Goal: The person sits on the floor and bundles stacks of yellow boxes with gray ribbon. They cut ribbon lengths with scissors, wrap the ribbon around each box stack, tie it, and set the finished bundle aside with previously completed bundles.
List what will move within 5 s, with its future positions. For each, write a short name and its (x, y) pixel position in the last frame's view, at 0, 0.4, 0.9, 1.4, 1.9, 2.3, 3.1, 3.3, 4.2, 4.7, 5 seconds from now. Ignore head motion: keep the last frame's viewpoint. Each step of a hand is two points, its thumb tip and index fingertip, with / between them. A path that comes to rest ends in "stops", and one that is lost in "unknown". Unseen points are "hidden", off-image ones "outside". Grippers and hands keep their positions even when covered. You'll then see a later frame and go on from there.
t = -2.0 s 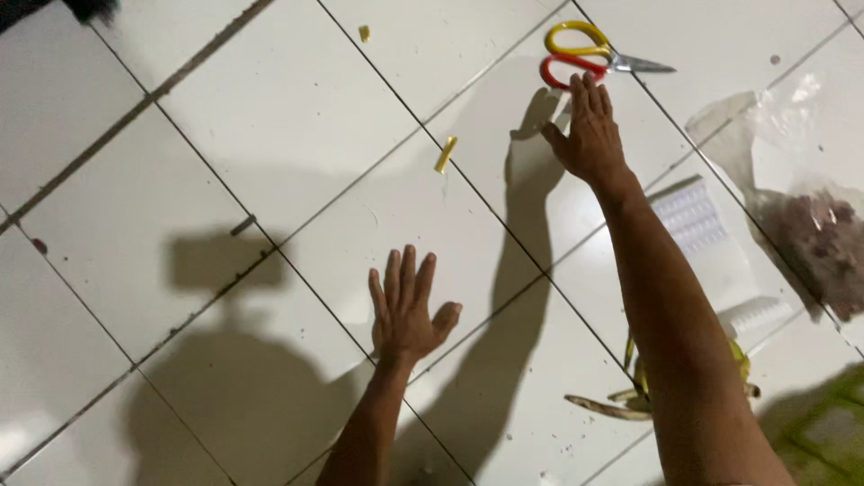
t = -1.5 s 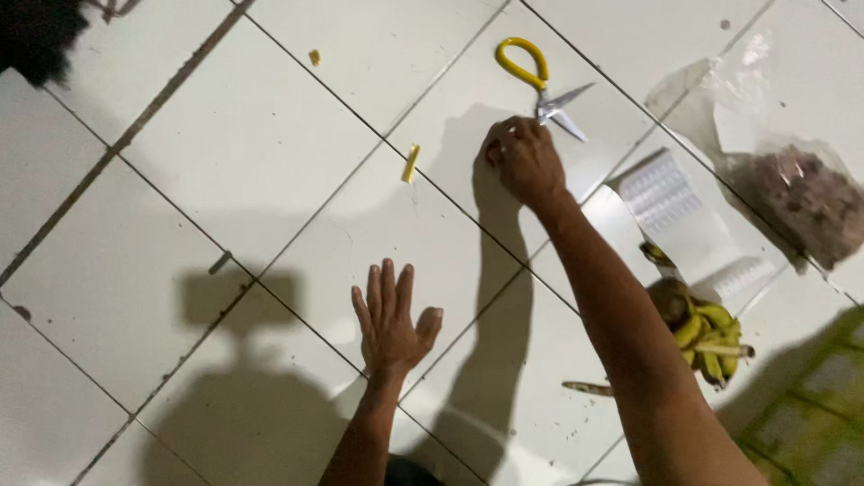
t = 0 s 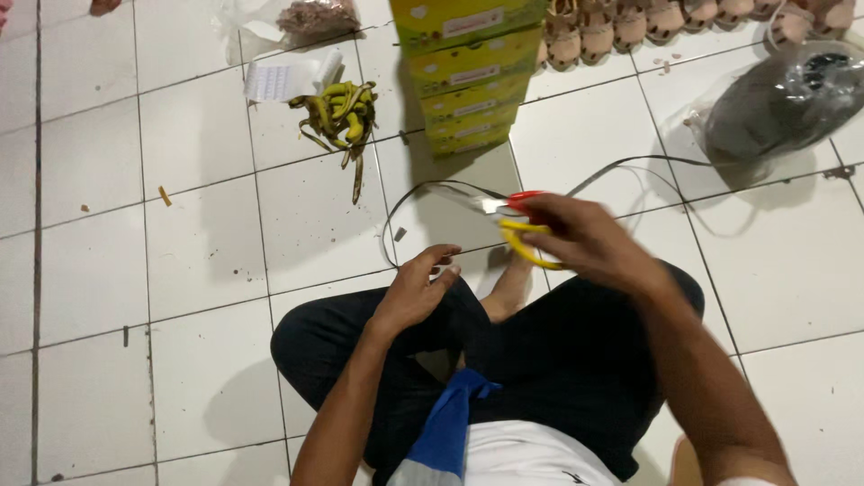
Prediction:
scissors with red and yellow handles: (510, 219) (714, 250) (710, 260) stops
stack of yellow Momoyo boxes: (468, 74) (468, 74) (468, 74) (394, 72) (391, 105) (439, 103) (515, 108) (515, 108) (526, 125) (553, 151) (525, 154)
gray plastic ribbon: (540, 193) (540, 193) (540, 193) (540, 193) (540, 193) (540, 193) (475, 238) (447, 227) (582, 213) stops
left hand: (454, 269)/(455, 250) (462, 232)/(458, 218) (402, 188)/(401, 191) (415, 183)/(419, 180) (425, 170)/(423, 170) (441, 177)/(451, 171) (415, 236)/(414, 236) (311, 229)/(312, 228) (446, 142)/(479, 145) (457, 163)/(491, 173) (448, 181)/(480, 188)
right hand: (534, 244)/(523, 209) (698, 259)/(717, 250) (664, 194)/(659, 188) (502, 89)/(486, 107) (493, 134)/(490, 148) (510, 188)/(512, 196) (530, 234)/(527, 234) (587, 219)/(582, 217) (506, 165)/(499, 165) (513, 207)/(509, 203) (505, 210)/(503, 204)

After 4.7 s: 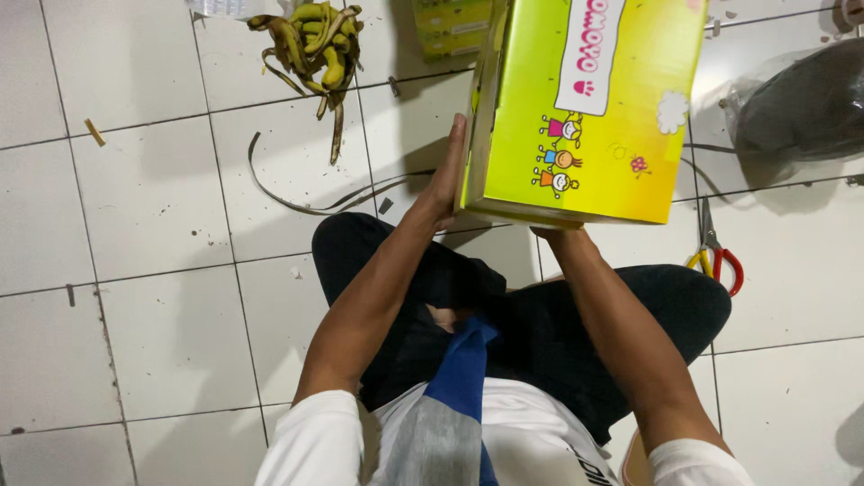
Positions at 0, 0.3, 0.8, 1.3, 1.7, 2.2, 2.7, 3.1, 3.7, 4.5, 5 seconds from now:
stack of yellow Momoyo boxes: (574, 115) (539, 114) (500, 114) (448, 109) (437, 119) (471, 115) (488, 108) (510, 121) (538, 129) (563, 174) (567, 191)
left hand: (458, 120)/(495, 129) (445, 138)/(480, 143) (434, 197)/(442, 194) (401, 145)/(421, 136) (380, 168)/(399, 158) (392, 155)/(409, 144) (399, 136)/(415, 124) (397, 125)/(412, 110) (395, 114)/(409, 98) (455, 49)/outside (441, 54)/(444, 11)
right hand: (513, 167)/(509, 159) (504, 170)/(502, 160) (500, 232)/(501, 219) (500, 228)/(503, 202) (498, 234)/(501, 208) (496, 242)/(517, 205) (500, 237)/(513, 210) (502, 244)/(528, 210) (511, 233)/(528, 205) (543, 208)/(575, 190) (561, 209)/(566, 196)

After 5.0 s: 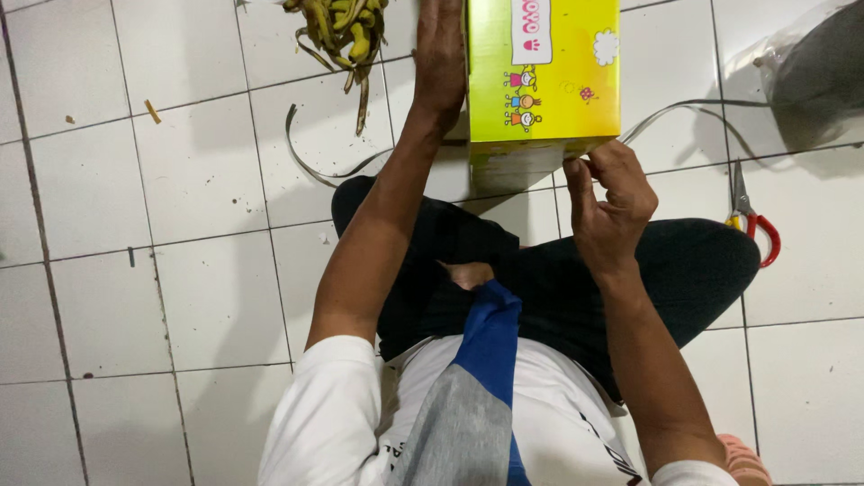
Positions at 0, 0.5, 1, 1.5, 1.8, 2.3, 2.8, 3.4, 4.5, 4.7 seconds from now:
stack of yellow Momoyo boxes: (540, 81) (536, 76) (541, 27) (520, 61) (527, 40) stops
gray plastic ribbon: (648, 119) (648, 119) (648, 119) (627, 148) (616, 148) (445, 131) (444, 138) outside outside outside
left hand: (457, 16)/outside (459, 14)/outside (471, 137)/(455, 109) (486, 155)/(479, 145) (470, 159)/(467, 160) (468, 158)/(475, 163) (480, 168)/(477, 166) (401, 39)/(390, 64) outside (521, 7)/outside
right hand: (569, 155)/(575, 142) (580, 162)/(572, 155) (547, 152)/(555, 129) (528, 165)/(538, 168) (511, 164)/(520, 165) (557, 146)/(561, 152) (566, 132)/(568, 141) (690, 22)/(735, 20) (587, 21)/outside outside

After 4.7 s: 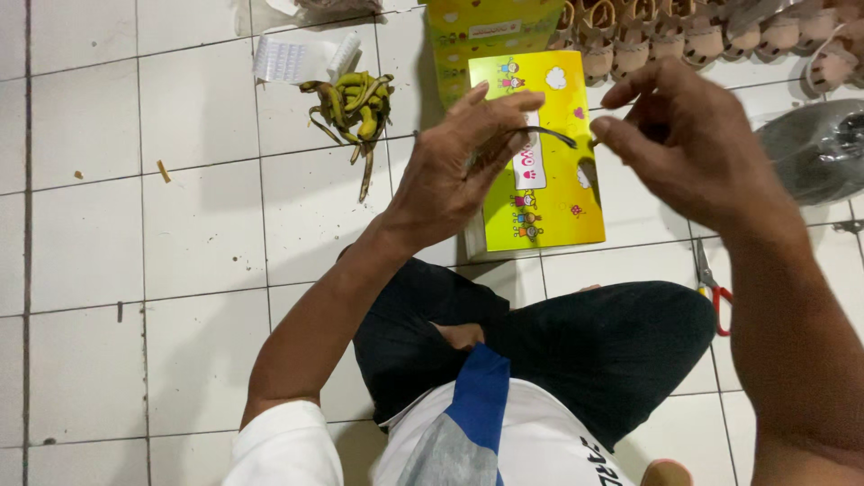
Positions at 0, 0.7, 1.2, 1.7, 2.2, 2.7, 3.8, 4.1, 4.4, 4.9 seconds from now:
gray plastic ribbon: (553, 134) (571, 146) (538, 95) (526, 134) (521, 155) (508, 132) (505, 135) (508, 159) (603, 160) (558, 166)
left hand: (521, 147)/(530, 122) (535, 177)/(523, 141) (526, 131)/(527, 113) (530, 120)/(513, 129) (466, 162)/(462, 174) (479, 158)/(478, 158) (481, 164)/(479, 161) (487, 162)/(484, 161) (409, 164)/(428, 151) (491, 172)/(516, 150)
right hand: (601, 133)/(617, 109) (504, 49)/(506, 27) (567, 107)/(573, 108) (528, 167)/(548, 145) (579, 161)/(593, 153) (520, 162)/(506, 129) (524, 143)/(527, 136) (538, 145)/(540, 153) (620, 126)/(610, 150) (604, 144)/(602, 165)

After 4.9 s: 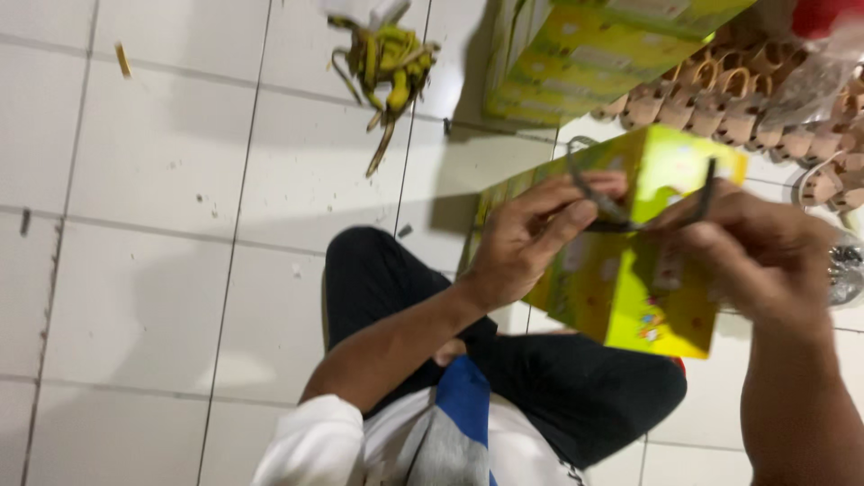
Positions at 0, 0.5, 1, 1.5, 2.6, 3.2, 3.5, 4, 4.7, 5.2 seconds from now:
gray plastic ribbon: (624, 223) (602, 242) (592, 249) (569, 273) (552, 232) (585, 181) (550, 217) (557, 226) (568, 254) (569, 233)
left hand: (579, 220)/(607, 203) (556, 198)/(576, 212) (557, 240)/(573, 258) (520, 222)/(532, 229) (513, 177)/(526, 184) (573, 210)/(574, 188) (532, 236)/(531, 226) (547, 235)/(548, 218) (563, 231)/(573, 225) (552, 222)/(553, 221)
right hand: (697, 227)/(680, 244) (637, 274)/(665, 291) (627, 311)/(661, 316) (611, 300)/(638, 307) (583, 249)/(575, 229) (572, 220)/(565, 199) (571, 221)/(564, 202) (567, 244)/(569, 211) (598, 258)/(584, 217) (613, 241)/(618, 222)

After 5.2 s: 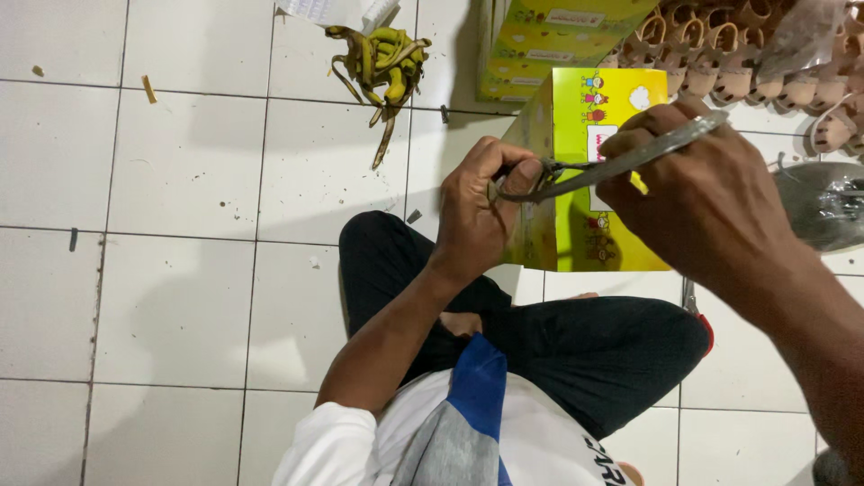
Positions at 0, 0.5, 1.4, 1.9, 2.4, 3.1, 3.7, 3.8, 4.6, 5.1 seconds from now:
stack of yellow Momoyo boxes: (594, 173) (594, 173) (594, 173) (594, 173) (594, 173) (594, 173) (527, 196) (515, 194) (532, 223) (539, 205)
gray plastic ribbon: (560, 178) (561, 174) (555, 178) (552, 181) (556, 194) (549, 203) (515, 188) (503, 186) (517, 216) (516, 200)
left hand: (540, 166)/(542, 168) (547, 174)/(557, 172) (528, 175)/(536, 165) (504, 174)/(517, 158) (501, 143)/(522, 137) (468, 176)/(492, 165) (458, 196)/(462, 180) (457, 199)/(456, 174) (457, 218)/(463, 205) (446, 219)/(456, 209)
right hand: (604, 183)/(606, 163) (593, 183)/(578, 168) (591, 198)/(597, 184) (618, 209)/(586, 180) (584, 214)/(582, 207) (639, 190)/(625, 189) (552, 234)/(562, 210) (544, 232)/(551, 209) (571, 273)/(553, 247) (549, 263)/(550, 234)

